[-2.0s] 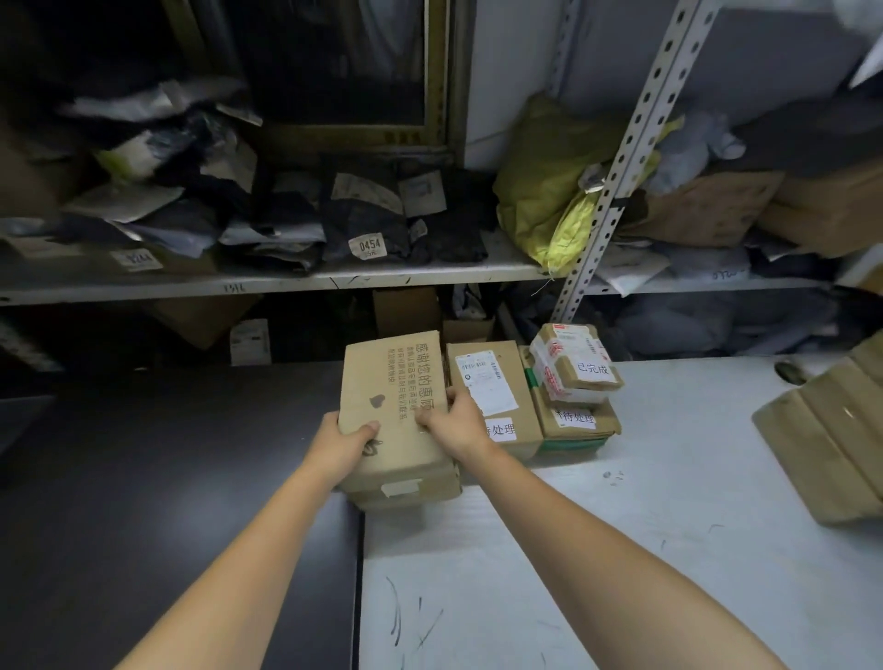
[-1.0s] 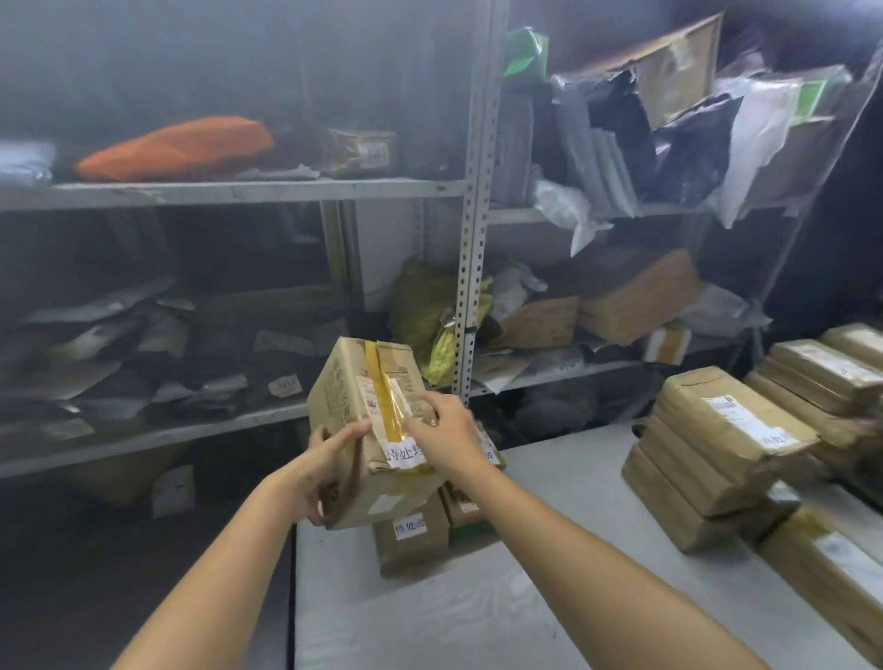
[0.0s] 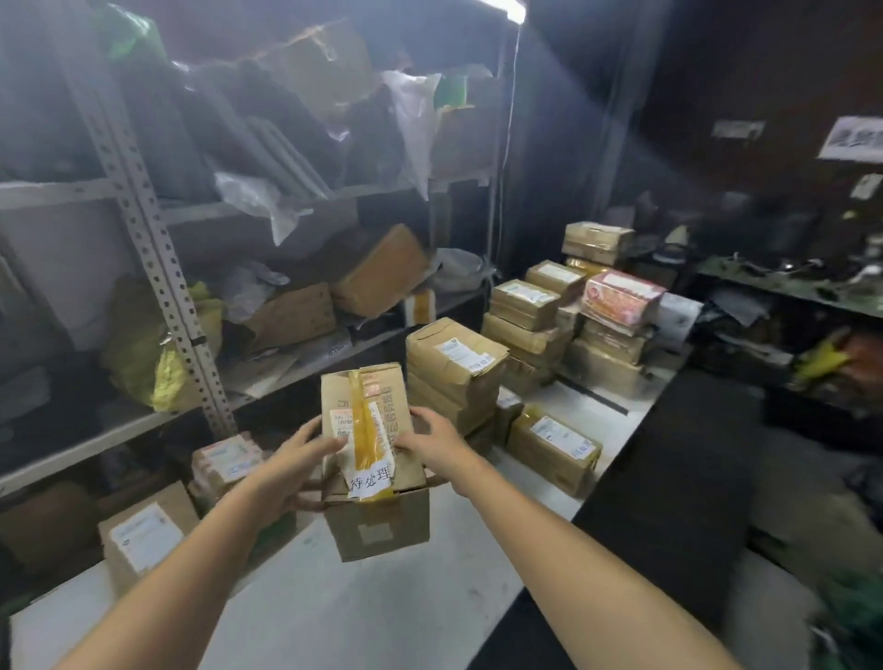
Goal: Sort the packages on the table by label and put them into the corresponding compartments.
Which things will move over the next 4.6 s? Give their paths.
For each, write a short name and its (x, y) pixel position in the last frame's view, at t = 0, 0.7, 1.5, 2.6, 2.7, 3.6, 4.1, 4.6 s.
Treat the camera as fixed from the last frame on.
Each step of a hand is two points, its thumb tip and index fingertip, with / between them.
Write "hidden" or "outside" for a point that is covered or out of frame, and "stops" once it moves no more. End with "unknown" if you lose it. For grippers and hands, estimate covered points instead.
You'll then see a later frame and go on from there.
large cardboard box with yellow tape: (373, 456) (579, 441) (555, 407) (558, 400) (548, 390) stops
left hand: (348, 443)/(331, 419) (584, 429)/(557, 400) (559, 389)/(527, 376) (570, 384)/(537, 385) (559, 382)/(526, 384) (272, 557)/(245, 555) (213, 497)/(195, 507) (218, 467)/(201, 473)
right hand: (398, 436)/(408, 408) (623, 418)/(621, 400) (580, 378)/(573, 364) (583, 370)/(572, 367) (577, 357)/(568, 357) (365, 468)/(357, 457) (278, 457)/(278, 446) (245, 461)/(245, 457)

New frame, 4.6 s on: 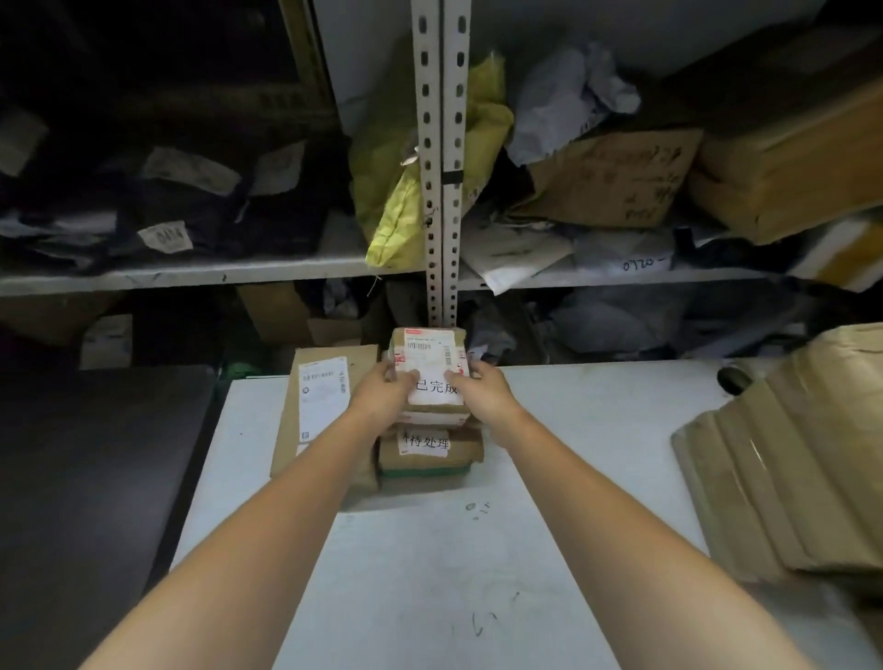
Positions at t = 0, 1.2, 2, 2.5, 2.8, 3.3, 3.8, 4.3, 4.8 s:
small box with red-and-white tape: (430, 374) outside hidden outside outside outside outside outside outside
left hand: (413, 368)/(396, 358) outside unknown

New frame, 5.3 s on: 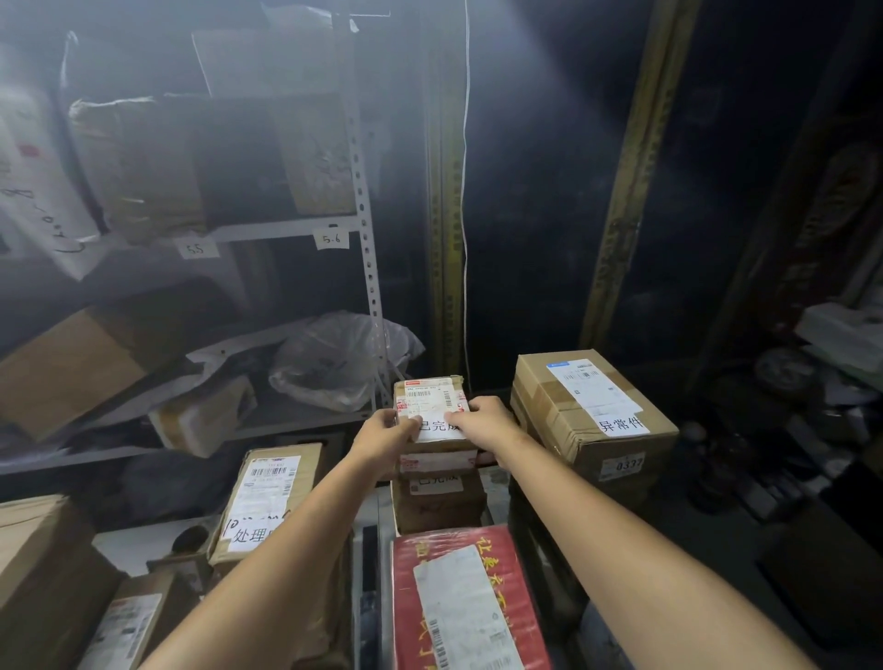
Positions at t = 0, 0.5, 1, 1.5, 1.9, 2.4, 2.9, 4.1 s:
small box with red-and-white tape: (433, 421) (423, 425) (425, 423) (442, 446) (465, 545) (464, 571) (459, 568) hidden
left hand: (420, 418)/(402, 412) (412, 425)/(394, 414) (414, 420)/(398, 412) (430, 439)/(412, 427) (436, 524)/(408, 502) (446, 558)/(419, 529) (440, 570)/(417, 531) unknown
right hand: (445, 414)/(453, 410) (441, 418)/(451, 409) (442, 413)/(458, 399) (463, 428)/(475, 417) (468, 503)/(483, 475) (479, 541)/(501, 506) (480, 545)/(503, 513) outside

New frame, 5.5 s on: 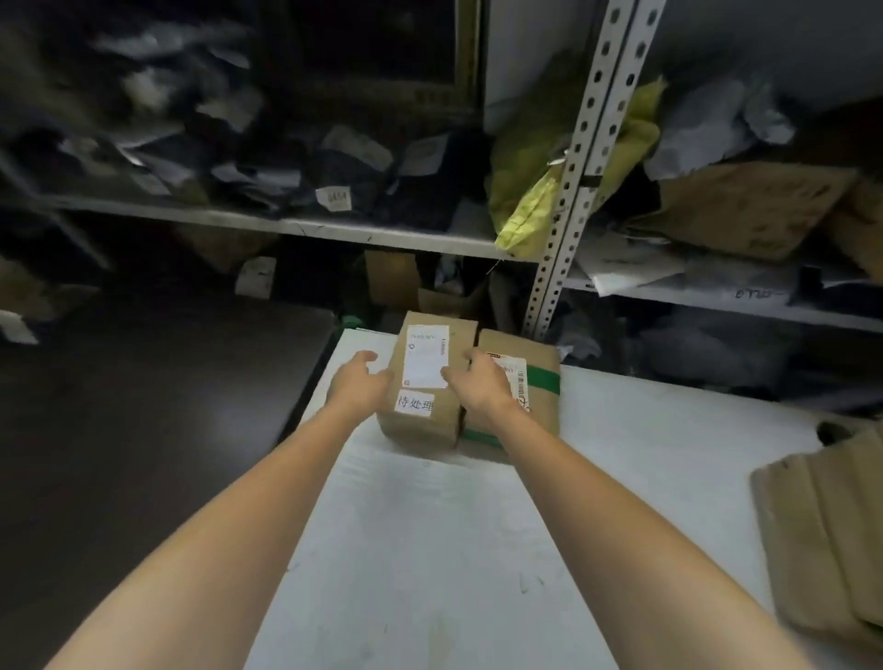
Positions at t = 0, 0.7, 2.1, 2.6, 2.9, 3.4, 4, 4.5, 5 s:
plain brown box with white labels: (428, 378) (394, 407) outside outside outside outside outside outside outside
left hand: (389, 367)/(374, 352) (368, 394)/(364, 375) outside outside outside outside outside outside outside/(708, 612)
right hand: (447, 369)/(466, 354) (420, 404)/(440, 393) unknown

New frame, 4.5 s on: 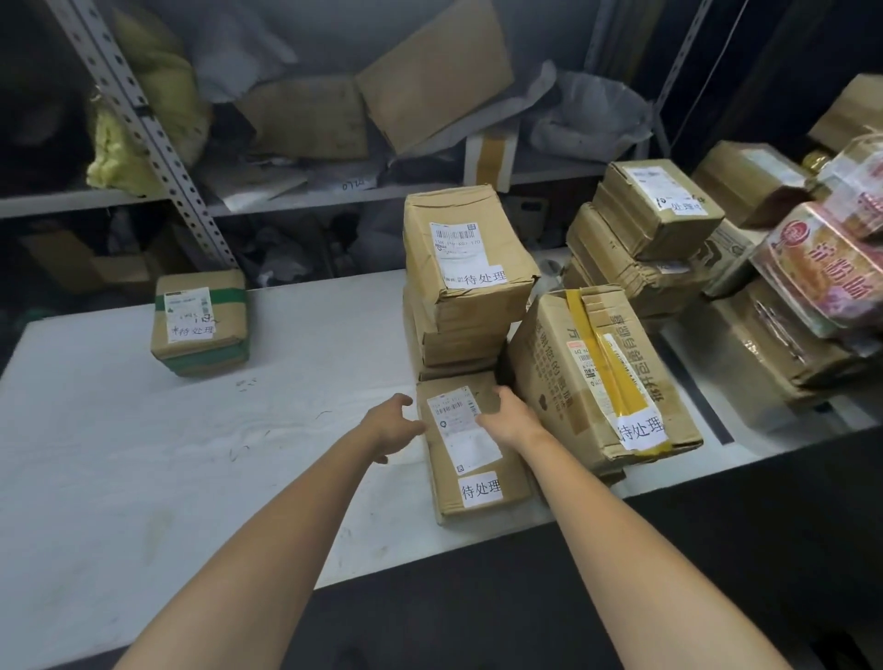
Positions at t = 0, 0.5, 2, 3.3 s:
cardboard box with green tape: (201, 322) (201, 322) (202, 309) (426, 175)
left hand: (423, 423)/(408, 398) (289, 407)/(270, 383) (171, 310)/(163, 303) (386, 148)/(359, 146)
right hand: (479, 416)/(494, 384) (409, 392)/(417, 367) (216, 308)/(240, 291) (460, 154)/(501, 133)

